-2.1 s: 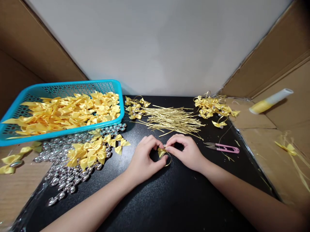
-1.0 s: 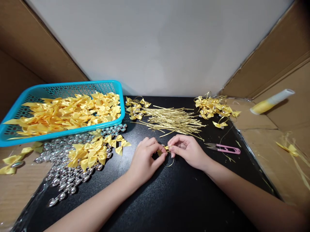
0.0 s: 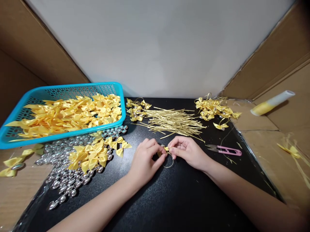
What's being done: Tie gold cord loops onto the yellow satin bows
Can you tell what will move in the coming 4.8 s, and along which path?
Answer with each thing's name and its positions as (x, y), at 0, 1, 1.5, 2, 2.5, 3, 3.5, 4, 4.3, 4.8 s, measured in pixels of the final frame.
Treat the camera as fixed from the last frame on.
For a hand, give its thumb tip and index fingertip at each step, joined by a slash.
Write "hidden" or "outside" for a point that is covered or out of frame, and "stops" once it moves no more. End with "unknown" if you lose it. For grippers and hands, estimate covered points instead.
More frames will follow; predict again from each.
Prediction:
yellow satin bow with bell and gold cord loop: (165, 150) (166, 150) (167, 152) (167, 153) (166, 154) (167, 156) (167, 158) (168, 159) (167, 161) (168, 163)
pink thread snips: (226, 151) (226, 151) (226, 151) (222, 149) (219, 148) (182, 158) (178, 156) stops
left hand: (164, 153)/(164, 156) (164, 153)/(165, 155) (166, 154)/(166, 155) (166, 151)/(169, 152) (164, 147)/(166, 149) (164, 150)/(167, 151) (164, 152)/(168, 152) (166, 151)/(170, 154) stops
right hand: (167, 151)/(171, 150) (169, 147)/(173, 147) (168, 149)/(171, 149) (204, 145)/(202, 136) (214, 149)/(218, 149) (181, 162)/(181, 161) (176, 160)/(178, 163) (177, 156)/(178, 163) stops

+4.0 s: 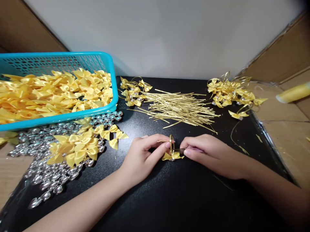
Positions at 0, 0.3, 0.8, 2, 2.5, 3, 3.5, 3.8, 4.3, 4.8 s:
yellow satin bow with bell and gold cord loop: (172, 155) (172, 156) (172, 159) (172, 167) (175, 164) (180, 153) hidden hidden hidden hidden
pink thread snips: (186, 151) (186, 150) (187, 150) (189, 151) (199, 120) (204, 122) (212, 125) stops
left hand: (170, 144)/(175, 148) (171, 144)/(175, 147) (172, 144)/(176, 147) (172, 145)/(177, 146) (174, 156)/(163, 152) (174, 156)/(175, 158) unknown
right hand: (184, 150)/(184, 157) (182, 151)/(184, 158) (182, 151)/(184, 157) (184, 153)/(186, 159) (196, 122)/(195, 119) (193, 141)/(194, 120) unknown

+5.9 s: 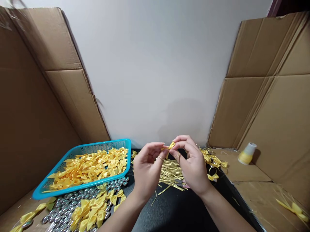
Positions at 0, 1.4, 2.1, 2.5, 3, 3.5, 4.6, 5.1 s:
yellow satin bow with bell and gold cord loop: (170, 146) (168, 151) (168, 152) (168, 152) (168, 153) (166, 152) (168, 152) (169, 155)
left hand: (168, 150)/(165, 146) (166, 157)/(166, 167) (165, 157)/(166, 165) (163, 156)/(164, 166) (167, 157)/(165, 151) (166, 153)/(165, 159) (168, 154)/(167, 156) (171, 156)/(169, 159)
right hand: (172, 148)/(173, 152) (174, 153)/(175, 158) (173, 154)/(175, 161) (174, 154)/(175, 160) (171, 154)/(173, 156) (172, 154)/(172, 156) (175, 157)/(175, 158) (181, 157)/(177, 157)

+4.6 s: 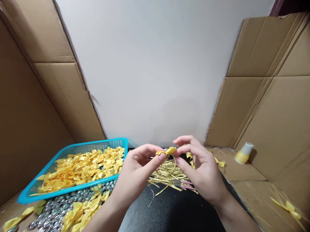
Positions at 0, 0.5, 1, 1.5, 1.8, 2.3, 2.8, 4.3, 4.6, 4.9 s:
yellow satin bow with bell and gold cord loop: (167, 152) (169, 155) (169, 156) (169, 156) (168, 158) (170, 160) (172, 159) (168, 155) stops
left hand: (167, 154)/(166, 157) (171, 157)/(168, 160) (171, 157)/(169, 160) (171, 157)/(169, 161) (170, 155)/(169, 159) (171, 158)/(169, 162) (168, 158)/(168, 164) (164, 158)/(163, 169) (162, 157)/(163, 160) (160, 158)/(167, 153)
right hand: (175, 157)/(175, 159) (182, 157)/(177, 158) (178, 158)/(177, 162) (174, 158)/(176, 160) (176, 156)/(174, 160) (178, 158)/(178, 165) (181, 155)/(181, 160) (174, 160)/(174, 163) (175, 160)/(174, 162) (175, 157)/(176, 160)

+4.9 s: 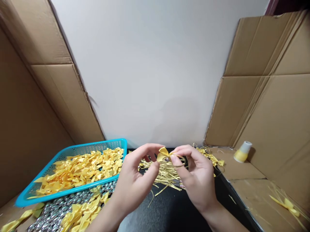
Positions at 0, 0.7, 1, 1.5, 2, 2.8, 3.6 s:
yellow satin bow with bell and gold cord loop: (166, 155) (172, 152) (179, 149) (186, 152) (173, 159) (197, 150) hidden
left hand: (158, 158)/(165, 153) (173, 158)/(174, 153) (175, 162)/(177, 155) (164, 156)/(167, 148) (170, 164)/(172, 165) (160, 149)/(161, 145) outside/(84, 230)
right hand: (173, 157)/(174, 160) (176, 148)/(177, 147) (176, 147)/(174, 146) (184, 152)/(175, 149) (170, 159)/(164, 154) (193, 142)/(195, 144) (170, 190)/(165, 189)

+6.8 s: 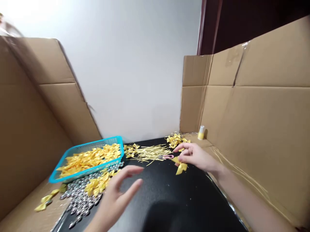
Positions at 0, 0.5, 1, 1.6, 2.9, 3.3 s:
yellow satin bow: (180, 165) (146, 141) (144, 149) (143, 148) (146, 165) (145, 160)
left hand: (139, 180)/(140, 172) (143, 140)/(144, 142) (144, 150)/(145, 150) (142, 147)/(144, 148) (149, 158)/(145, 164) (146, 153)/(143, 159)
right hand: (177, 157)/(175, 152) (149, 142)/(150, 145) (146, 150)/(147, 152) (146, 144)/(146, 146) (147, 159)/(153, 163) (148, 154)/(153, 158)

